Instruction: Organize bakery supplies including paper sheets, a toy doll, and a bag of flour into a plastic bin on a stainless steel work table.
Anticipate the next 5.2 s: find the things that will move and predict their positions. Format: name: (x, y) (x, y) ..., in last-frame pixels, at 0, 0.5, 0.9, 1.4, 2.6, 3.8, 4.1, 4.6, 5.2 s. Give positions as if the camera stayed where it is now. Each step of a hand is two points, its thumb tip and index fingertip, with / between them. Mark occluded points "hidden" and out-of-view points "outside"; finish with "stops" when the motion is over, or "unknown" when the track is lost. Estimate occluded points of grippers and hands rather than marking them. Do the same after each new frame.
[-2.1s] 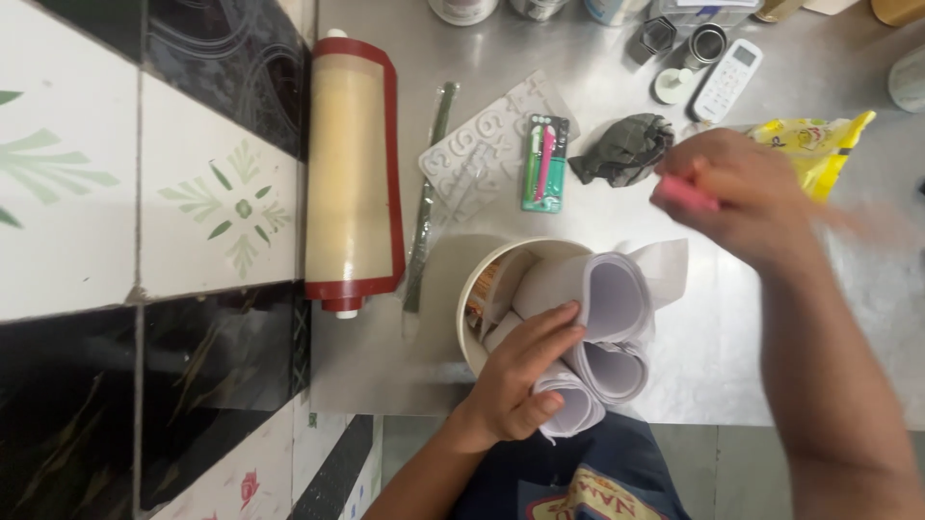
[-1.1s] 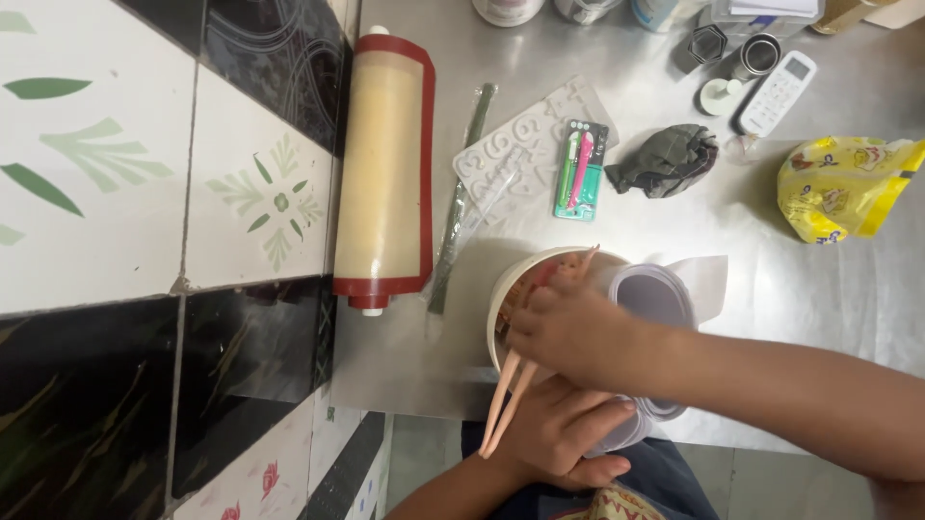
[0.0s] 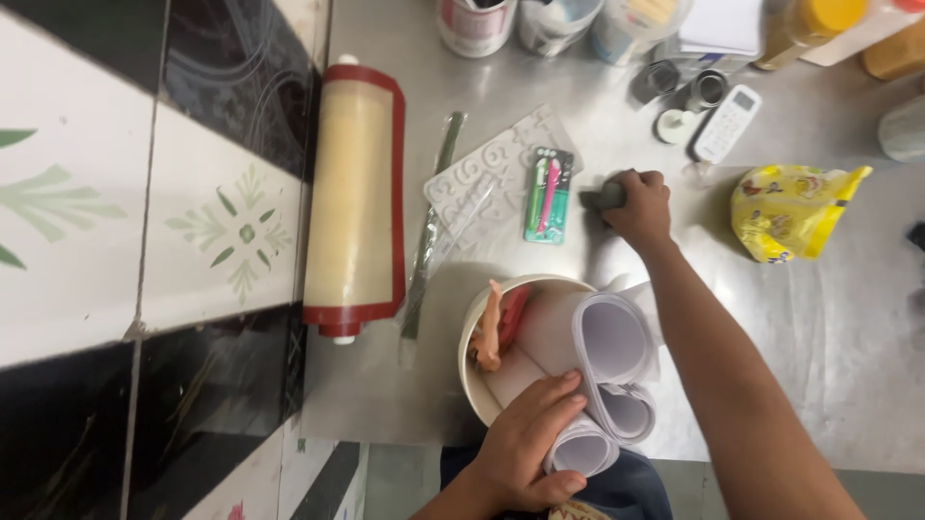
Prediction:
white plastic bucket: (523, 350) (523, 350) (523, 350) (523, 350) (525, 308) (507, 312) (505, 318) (521, 340) (515, 333)
rolled white paper sheets: (596, 373) (603, 427) (631, 398) (607, 375) (610, 366) stops
dark green crumpled bag: (607, 199) (515, 366) (500, 380) (508, 358) (518, 361) hidden hidden (504, 429) (491, 440)
green blister pack of craft knives: (548, 195) (548, 195) (548, 195) (546, 194) (569, 357) (514, 351) (519, 360) (546, 384) (546, 384)
translucent number mold: (494, 176) (494, 176) (494, 176) (494, 176) (494, 176) (510, 189) (508, 125) (681, 208) (558, 331)
clear plastic ruler: (465, 217) (465, 217) (465, 217) (465, 217) (465, 217) (513, 204) (470, 163) (481, 349) (483, 382)
left hand: (583, 478)/(574, 398) (584, 486)/(583, 401) (598, 517)/(602, 449) (577, 416)/(552, 386) (555, 422)/(539, 336) (519, 422)/(520, 382) (518, 422)/(520, 385) (518, 428)/(522, 372) (444, 416)/(472, 367)
right hand: (606, 215)/(617, 183) (564, 404)/(516, 334) (556, 402)/(538, 374) (532, 195)/(570, 137) (602, 419)/(584, 401) (523, 197)/(497, 159) (565, 133)/(571, 106) (702, 174)/(684, 153) (647, 318)/(613, 289)

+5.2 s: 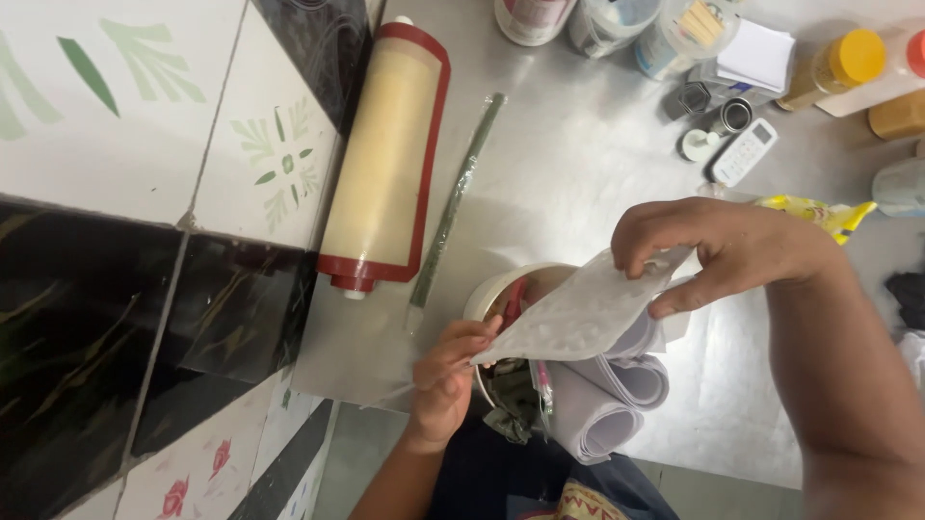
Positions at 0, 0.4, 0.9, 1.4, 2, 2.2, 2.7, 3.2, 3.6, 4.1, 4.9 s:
translucent number mold: (581, 311) (734, 241) (538, 261) (552, 315) (519, 317) (509, 327) (509, 309) stops
clear plastic ruler: (499, 351) (505, 374) (529, 392) (533, 392) (559, 403) (559, 405) (556, 406) (492, 412) (484, 383) (701, 198) (579, 267)
left hand: (452, 382)/(483, 341) (472, 392)/(500, 378) (487, 426)/(512, 403) (494, 427)/(517, 407) (536, 464)/(551, 433) (538, 469)/(554, 438) (537, 465)/(555, 436) (505, 432)/(524, 399) (507, 401)/(526, 360) (446, 350)/(464, 329) (448, 299)/(434, 291)
right hand: (661, 315)/(634, 283) (677, 254)/(656, 233) (578, 247)/(565, 225) (569, 285)/(568, 267) (538, 287)/(541, 270) (535, 286)/(540, 269) (557, 297)/(520, 265) (572, 381)/(540, 331) (574, 386)/(559, 352) (673, 238)/(671, 221) (639, 263)/(640, 253)

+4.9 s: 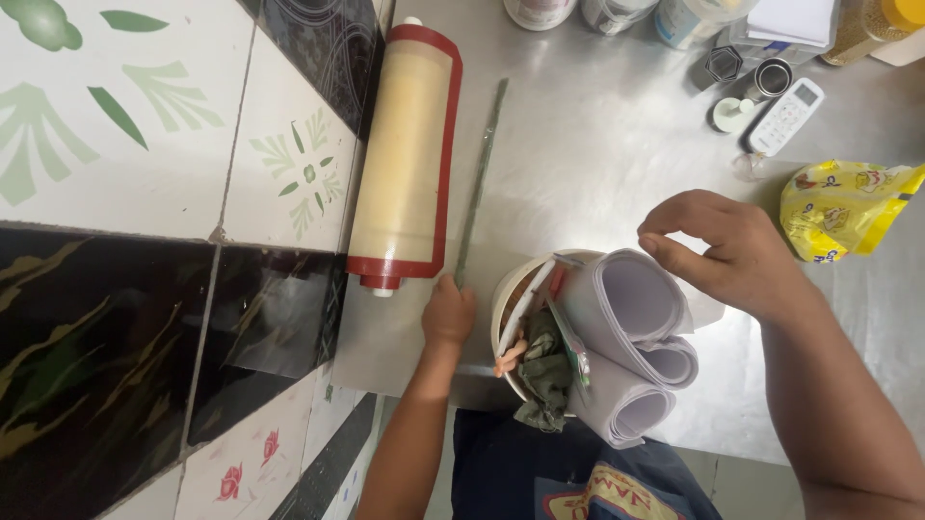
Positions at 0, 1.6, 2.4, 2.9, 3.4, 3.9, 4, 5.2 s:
packet of green floral wires: (480, 188) (759, 142) (718, 166) (664, 195) (672, 225) (624, 238) (638, 234) (668, 237)
left hand: (465, 287)/(451, 280) (431, 325)/(435, 313) (437, 325)/(441, 311) (435, 327)/(437, 315) (436, 326)/(438, 315) (438, 326)/(438, 316) (437, 327)/(438, 317) (460, 333)/(461, 321)
right hand: (647, 247)/(649, 236) (724, 144)/(713, 177) (720, 157)/(673, 207) (633, 192)/(617, 196) (675, 228)/(633, 206) (620, 256)/(580, 224) (622, 249)/(588, 240) (711, 208)/(661, 252)

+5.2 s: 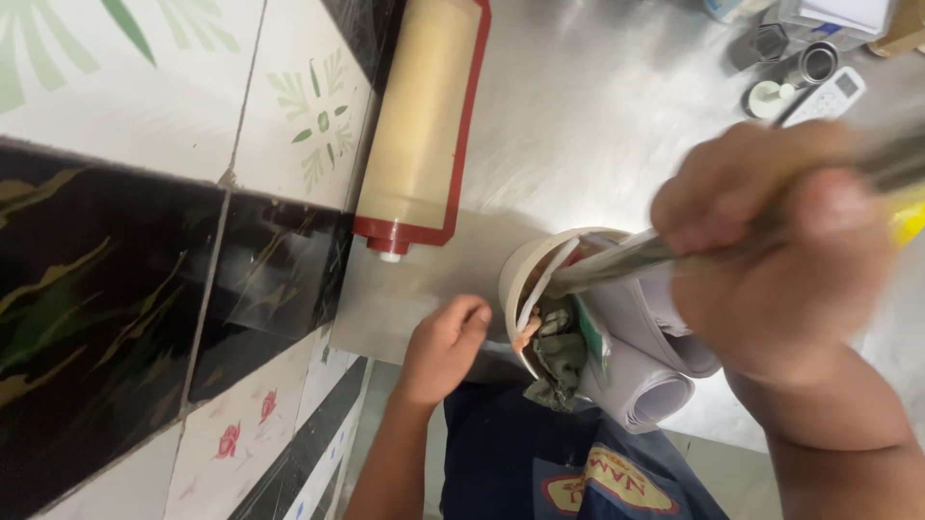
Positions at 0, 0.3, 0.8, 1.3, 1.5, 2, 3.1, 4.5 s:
white plastic bucket: (561, 296) (561, 296) (560, 305) (562, 299) (575, 305) (597, 328) (530, 80) outside
rolled white paper sheets: (643, 350) (643, 350) (643, 350) (643, 350) (643, 350) (693, 350) (554, 31) outside
toy doll: (526, 332) (526, 332) (526, 332) (526, 332) (526, 332) (552, 351) outside outside
dark green crumpled bag: (556, 358) (556, 358) (577, 350) (572, 339) (579, 341) (583, 379) hidden hidden
green blister pack of craft knives: (593, 332) (593, 332) (593, 332) (593, 332) (593, 332) (615, 349) outside outside
translucent number mold: (541, 282) (541, 282) (541, 282) (541, 282) (541, 282) (558, 304) hidden hidden
packet of green floral wires: (737, 224) (701, 223) (621, 255) (602, 254) (613, 231) (583, 257) outside outside
left hand: (482, 310)/(482, 298) (570, 430)/(567, 379) (597, 422)/(587, 394) (589, 401)/(582, 389) (590, 417)/(590, 393) (511, 322)/(519, 314) (476, 92)/(541, 99) outside
right hand: (836, 191)/(751, 238) (753, 194)/(696, 223) (604, 267)/(585, 265) (565, 270)/(576, 255) (579, 252)/(600, 207) (684, 363)/(675, 337) (618, 342)/(644, 321) (912, 224)/(924, 213)

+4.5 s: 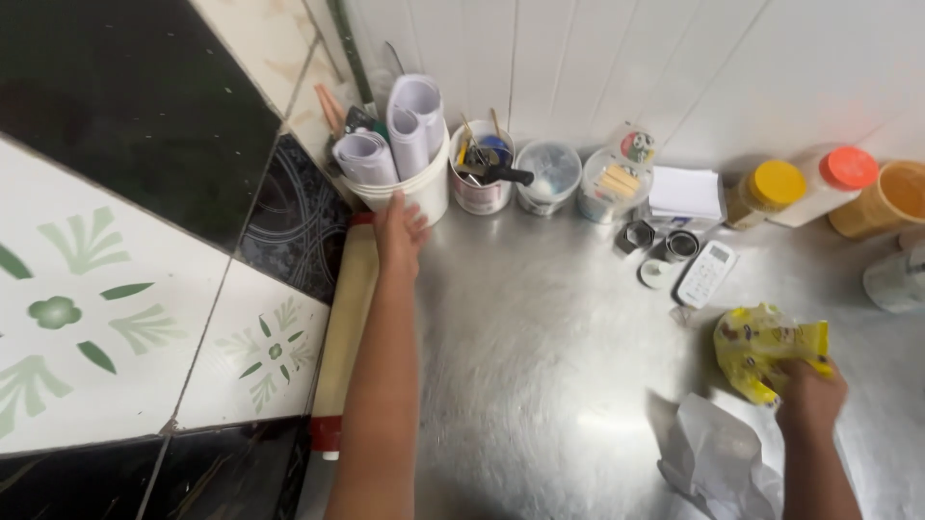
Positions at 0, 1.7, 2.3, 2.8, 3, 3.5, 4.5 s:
white plastic bucket: (408, 188) (485, 482) stops
rolled white paper sheets: (393, 137) outside outside outside outside outside outside
toy doll: (330, 108) hidden (527, 400) stops
green blister pack of craft knives: (363, 118) (482, 515) stops
packet of green floral wires: (351, 51) outside stops
yellow corn flour bag: (766, 352) hidden (479, 462) (462, 457) (464, 452) (472, 450) (511, 459)
left hand: (399, 193)/(404, 204) outside outside (433, 486)/(417, 438) (424, 479)/(410, 438) (429, 477)/(414, 436) (521, 506)/(479, 477)

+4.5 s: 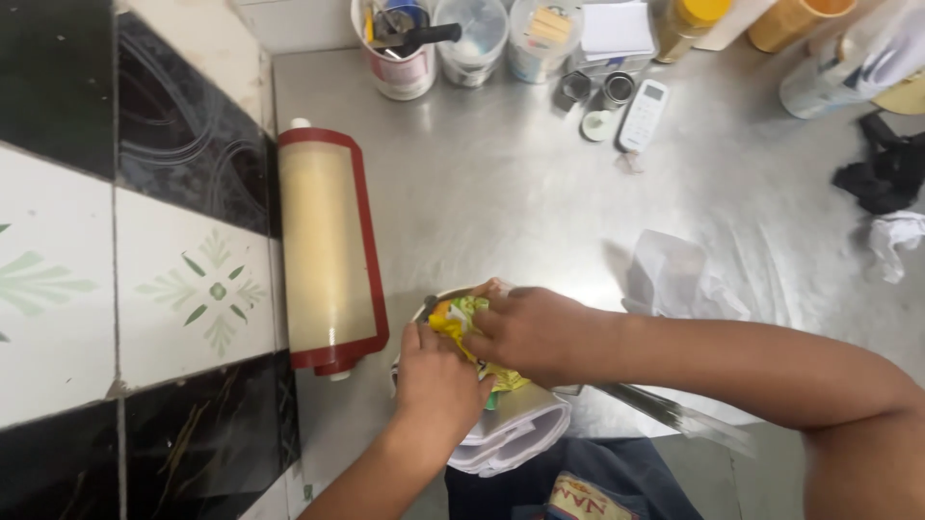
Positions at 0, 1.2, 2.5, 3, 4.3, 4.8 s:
white plastic bucket: (460, 354) (467, 355) (307, 92) (310, 68) (310, 68) hidden
rolled white paper sheets: (509, 430) (468, 399) (257, 38) (248, 38) hidden hidden
toy doll: (491, 287) (482, 270) hidden hidden hidden hidden
green blister pack of craft knives: (491, 399) (460, 376) hidden hidden hidden hidden
packet of green floral wires: (643, 404) (616, 373) outside hidden hidden hidden
yellow corn flour bag: (470, 335) (479, 320) outside outside hidden hidden
loose sheet of white parchment paper: (676, 280) (676, 280) (676, 280) (676, 280) outside outside
left hand: (493, 377)/(449, 363) (445, 406)/(446, 381) (277, 71)/(297, 78) (458, 306)/(460, 305) (613, 397)/(623, 389) (835, 351)/(839, 330)
right hand: (507, 362)/(480, 346) (533, 383)/(525, 356) (556, 345)/(549, 348) (542, 341)/(537, 351) (696, 482)/(687, 454) outside

